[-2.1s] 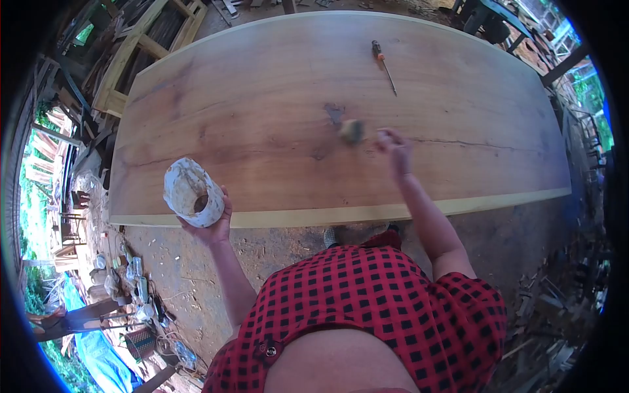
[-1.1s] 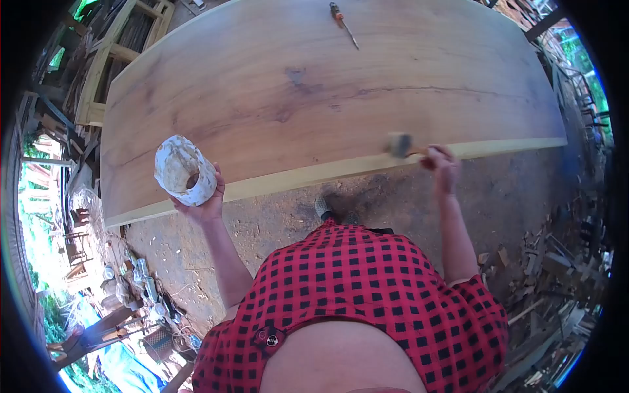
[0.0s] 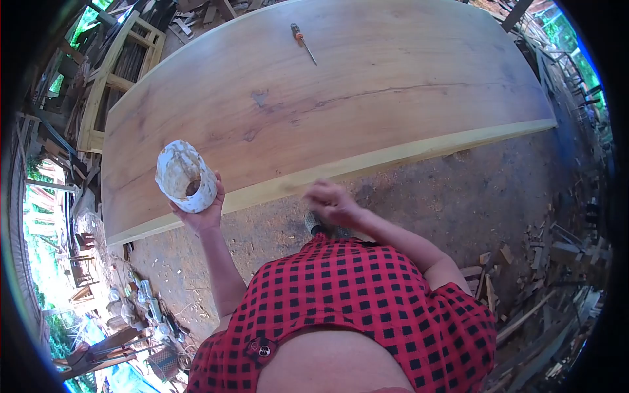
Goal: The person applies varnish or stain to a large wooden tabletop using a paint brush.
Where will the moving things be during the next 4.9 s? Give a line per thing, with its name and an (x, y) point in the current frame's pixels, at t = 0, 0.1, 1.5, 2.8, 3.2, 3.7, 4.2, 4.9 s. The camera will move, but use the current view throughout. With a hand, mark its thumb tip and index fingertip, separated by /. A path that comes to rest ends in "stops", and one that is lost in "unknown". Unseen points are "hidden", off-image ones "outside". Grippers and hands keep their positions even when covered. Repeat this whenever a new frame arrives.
white plastic varnish container: (186, 177) (185, 174) (140, 208) (115, 210) (114, 208) (112, 206) (115, 189) (120, 183)
wooden-handled paint brush: (300, 191) (287, 198) (297, 95) (170, 128) (162, 105) (162, 129) (164, 184) (215, 81)
left hand: (170, 201)/(190, 171) (170, 199)/(190, 168) (130, 229)/(144, 203) (107, 226)/(118, 207) unknown
right hand: (314, 197)/(309, 195) (308, 192)/(303, 190) (296, 100)/(295, 97) (175, 132)/(174, 130) (163, 113)/(163, 111) (168, 133)/(163, 132) (174, 175)/(172, 177) (217, 86)/(216, 81)

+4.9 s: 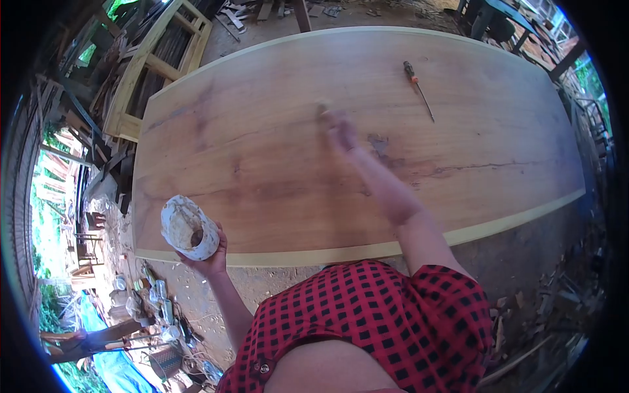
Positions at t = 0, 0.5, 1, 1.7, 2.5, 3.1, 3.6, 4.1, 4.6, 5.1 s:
white plastic varnish container: (190, 228) (180, 235) (160, 243) (186, 251) (169, 236) (179, 232) (187, 231) (196, 229) (200, 224) (194, 230)
wooden-handled paint brush: (326, 114) (407, 120) (278, 178) (177, 261) (240, 248) (476, 216) (326, 192) (469, 208) (448, 231) (326, 263)
left hand: (175, 249)/(191, 222) (170, 258)/(184, 229) (149, 263)/(163, 239) (163, 256)/(184, 241) (152, 251)/(172, 230) (163, 252)/(181, 227) unknown
right hand: (329, 121)/(327, 115) (417, 127)/(417, 121) (283, 194)/(284, 191) (176, 264)/(178, 261) (248, 247)/(249, 243) (472, 219)/(475, 217) (338, 198)/(337, 196) (465, 217)/(467, 214) (457, 246)/(458, 241) (343, 278)/(343, 275)

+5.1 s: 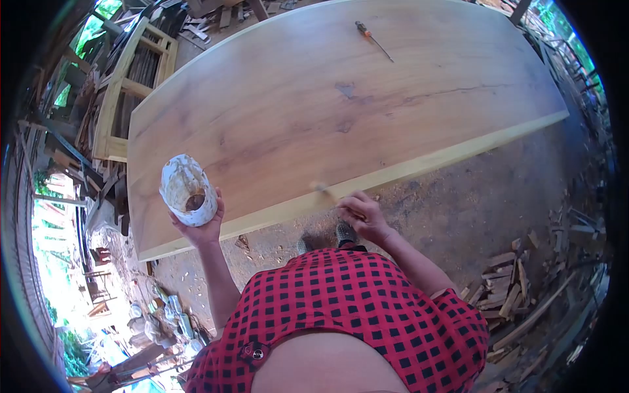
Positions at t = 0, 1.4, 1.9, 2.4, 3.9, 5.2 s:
white plastic varnish container: (188, 191) (153, 225) (159, 225) (169, 223) (168, 213) hidden
wooden-handled paint brush: (327, 194) (251, 138) (232, 129) (223, 142) (356, 128) (260, 196)
left hand: (171, 214)/(192, 186) (142, 242)/(157, 222) (148, 243)/(161, 224) (159, 239)/(172, 221) (156, 227)/(170, 209) unknown
right hand: (349, 206)/(348, 203) (248, 151)/(249, 150) (232, 141)/(231, 138) (227, 150)/(227, 147) (353, 132)/(353, 128) (279, 200)/(279, 195)

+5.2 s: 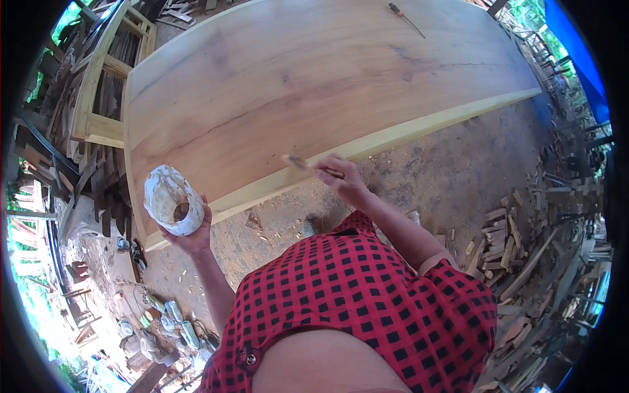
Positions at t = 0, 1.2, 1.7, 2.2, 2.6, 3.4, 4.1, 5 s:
white plastic varnish container: hidden (168, 224) outside hidden outside (149, 261) (166, 205) (150, 258)
wooden-handled paint brush: (304, 165) (438, 113) (578, 126) (585, 109) (528, 4) outside (386, 37) (186, 137)
right hand: (326, 167)/(325, 162) (466, 114)/(460, 111) (575, 144)/(574, 135) (585, 108)/(582, 105) (543, 24)/(535, 19) (362, 8)/outside (382, 32)/(385, 36) (186, 147)/(188, 142)

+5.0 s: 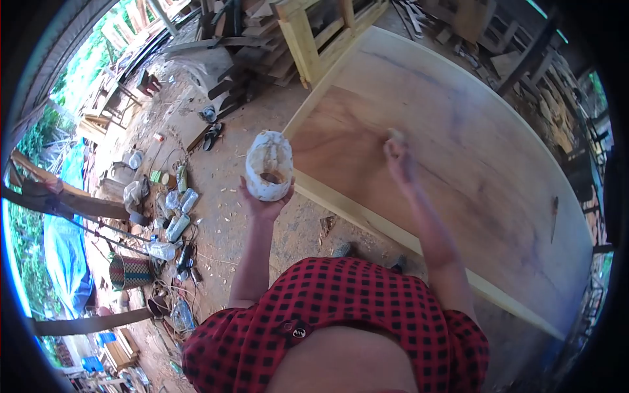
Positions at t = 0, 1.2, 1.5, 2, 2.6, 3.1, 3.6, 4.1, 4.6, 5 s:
white plastic varnish container: (268, 166) (309, 187) (295, 190) (278, 204) (241, 175) (206, 164) (210, 153) (227, 151) (235, 151) (218, 153)
wooden-handled paint brush: (395, 139) (462, 208) (387, 234) (389, 223) (353, 177) (395, 148) (361, 113) (235, 119) (225, 143) (342, 128)
left hand: (239, 178)/(269, 166) (276, 194)/(304, 184) (259, 200)/(290, 186) (244, 213)/(276, 201) (213, 183)/(235, 172) (183, 172)/(204, 164) (188, 161)/(207, 154) (204, 153)/(223, 148) (211, 150)/(232, 146) (198, 156)/(216, 151)
right hand: (389, 144)/(391, 142) (462, 212)/(462, 208) (399, 243)/(397, 240) (399, 233)/(400, 230) (354, 187)/(356, 183) (390, 143)/(394, 143) (352, 112)/(355, 113) (247, 117)/(247, 118) (233, 136)/(235, 139) (336, 125)/(343, 126)

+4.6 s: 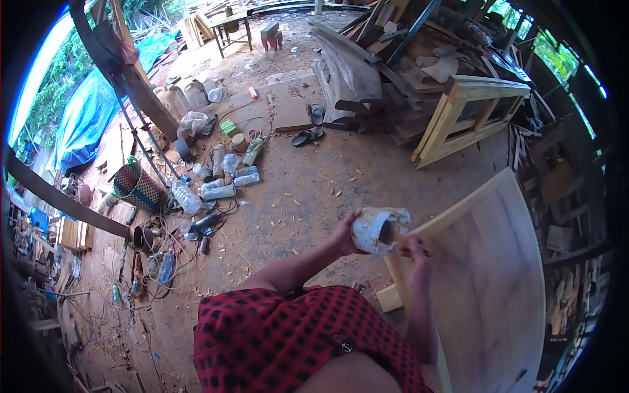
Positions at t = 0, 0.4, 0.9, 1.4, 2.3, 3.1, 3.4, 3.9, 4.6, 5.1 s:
white plastic varnish container: (379, 230) (358, 212) (362, 213) (369, 215) (377, 223) (377, 165) (376, 160) (373, 155) (398, 150) (442, 161)
wooden-handled paint brush: (393, 235) (462, 269) (444, 271) (422, 272) (427, 291) (465, 234) (456, 217) (438, 216) (463, 213) (494, 195)
left hand: (358, 209)/(376, 218) (334, 198)/(353, 204) (340, 200)/(358, 206) (346, 204)/(365, 213) (356, 210)/(373, 220) (359, 148)/(374, 163) (360, 142)/(375, 158) (358, 136)/(372, 153) (388, 130)/(397, 148) (438, 141)/(441, 161)
right hand: (409, 239)/(405, 240) (461, 264)/(463, 265) (459, 282)/(456, 280) (422, 289)/(425, 286) (436, 298)/(432, 298) (464, 240)/(463, 240) (451, 220)/(453, 221) (432, 225)/(434, 222) (473, 214)/(471, 215) (494, 198)/(495, 197)

